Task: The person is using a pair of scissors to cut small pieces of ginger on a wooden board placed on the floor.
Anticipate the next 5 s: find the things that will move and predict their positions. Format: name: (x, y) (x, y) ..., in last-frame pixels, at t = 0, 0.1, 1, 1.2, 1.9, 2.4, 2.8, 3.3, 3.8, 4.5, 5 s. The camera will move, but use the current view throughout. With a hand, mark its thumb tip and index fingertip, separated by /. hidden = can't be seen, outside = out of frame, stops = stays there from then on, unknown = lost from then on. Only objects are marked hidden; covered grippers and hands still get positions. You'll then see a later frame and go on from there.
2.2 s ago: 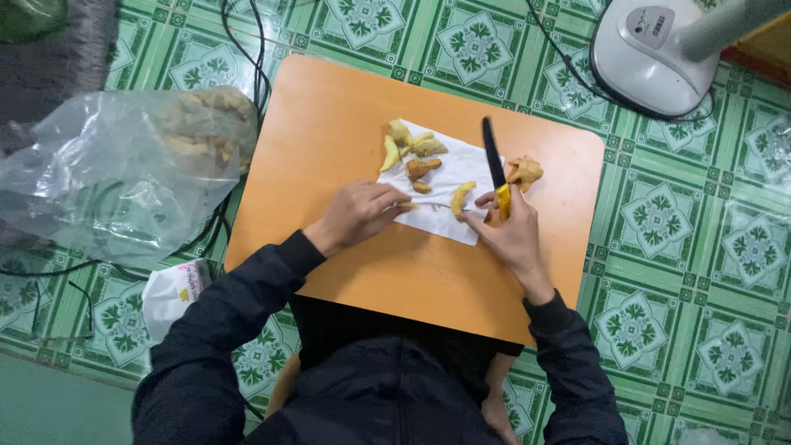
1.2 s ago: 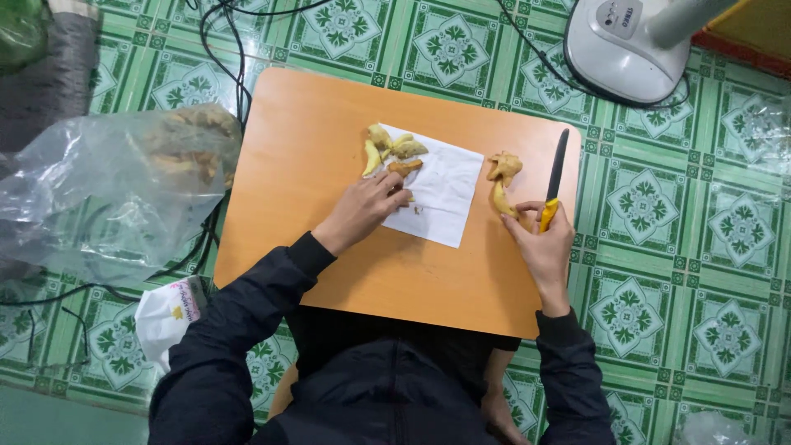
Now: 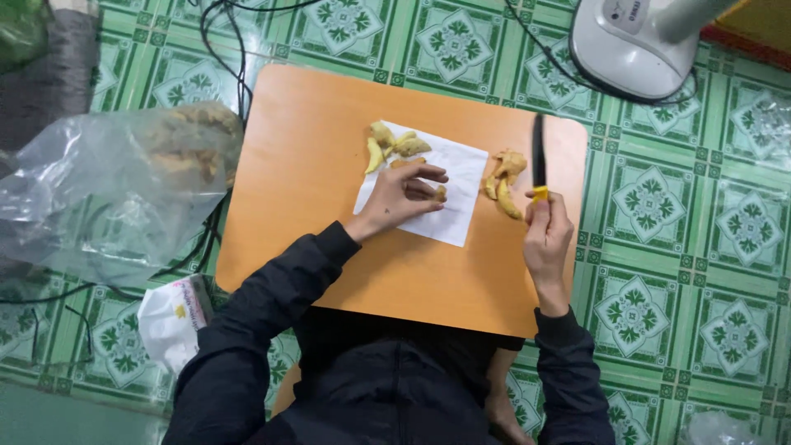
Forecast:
yellow-handled knife: (540, 179) (513, 176) (468, 192) (469, 198) (453, 204) (455, 205) (454, 201) (462, 198) (457, 202) (460, 201) (466, 194)
small brown ginger knob: (440, 194) (441, 189) (442, 178) (443, 180) (449, 189) stops
left hand: (442, 208)/(443, 172) (442, 204)/(440, 177) (439, 187)/(438, 170) (439, 190)/(438, 173) (446, 199)/(442, 186) stops
right hand: (546, 197)/(525, 202) (519, 196)/(507, 189) (475, 205)/(478, 196) (475, 204)/(479, 207) (460, 214)/(460, 177) (463, 211)/(462, 174) (461, 213)/(459, 176) (468, 208)/(463, 177) (465, 211)/(459, 181) (466, 207)/(462, 175) (474, 203)/(464, 184)

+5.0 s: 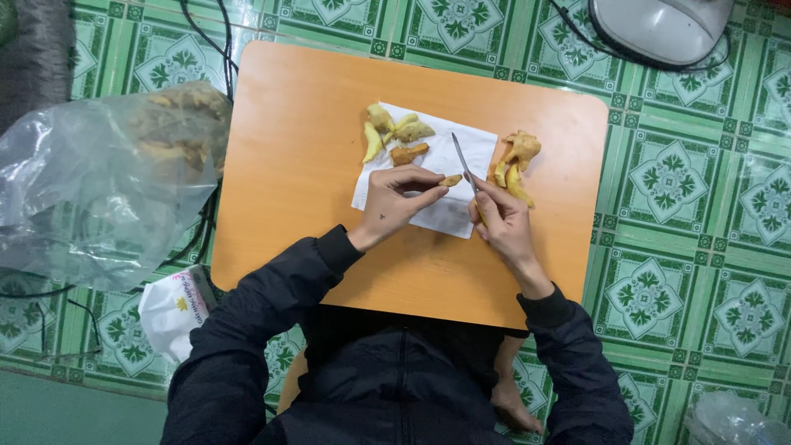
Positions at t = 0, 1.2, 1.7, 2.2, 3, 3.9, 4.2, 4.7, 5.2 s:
yellow-handled knife: (472, 184) (467, 186) (470, 186) (473, 188) (469, 189) (473, 185) (466, 189) (461, 194) (460, 195)
right hand: (481, 194)/(470, 174) (474, 198)/(466, 176) (478, 194)/(467, 174) (480, 193)/(468, 174) (476, 200)/(469, 173) (482, 195)/(469, 174) (475, 199)/(464, 175) (467, 203)/(463, 170) (466, 206)/(464, 170)

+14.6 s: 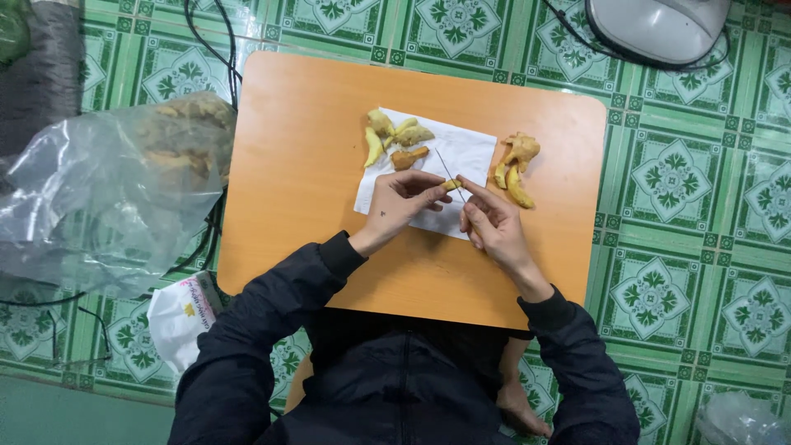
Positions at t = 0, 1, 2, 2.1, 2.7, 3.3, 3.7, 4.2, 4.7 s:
right hand: (467, 205)/(461, 176) (469, 205)/(464, 173) (477, 196)/(469, 177) (476, 198)/(470, 170) (479, 195)/(471, 174) (470, 201)/(461, 179) stops

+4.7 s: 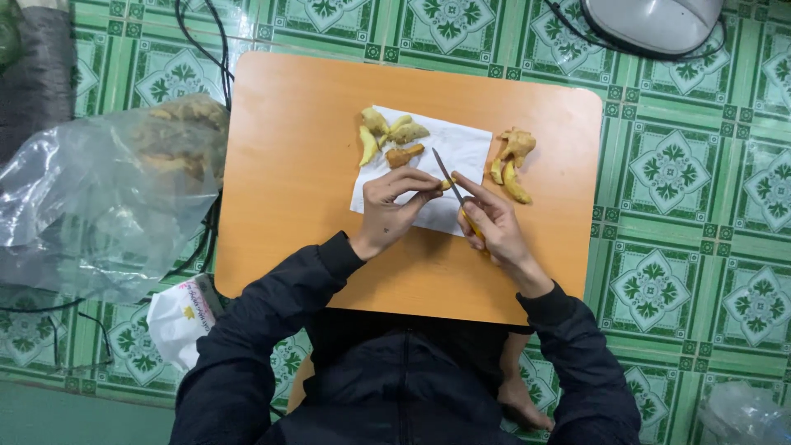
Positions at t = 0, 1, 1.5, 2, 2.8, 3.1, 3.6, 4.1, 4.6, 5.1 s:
yellow-handled knife: (459, 197) (464, 187) (469, 192) (472, 189) (476, 183) (472, 189) (466, 187) (474, 177) stops
small brown ginger knob: (446, 185) (445, 184) (448, 184) (449, 185) (448, 180) (448, 177) (448, 175) (451, 175) (447, 160) (433, 152)
left hand: (441, 188)/(441, 188) (435, 186)/(439, 187) (438, 187)/(440, 188) (439, 186)/(441, 188) (439, 184)/(439, 180) (441, 182)/(440, 174) (442, 184)/(439, 173) (443, 183)/(441, 172) (439, 166)/(437, 155) (432, 157)/(427, 146)
right hand: (467, 206)/(457, 174) (476, 200)/(464, 176) (478, 197)/(466, 170) (482, 197)/(470, 168) (488, 188)/(476, 166) (479, 193)/(473, 162) (473, 194)/(467, 160) (483, 183)/(475, 161) (477, 182)/(470, 152) (487, 174)/(477, 147)

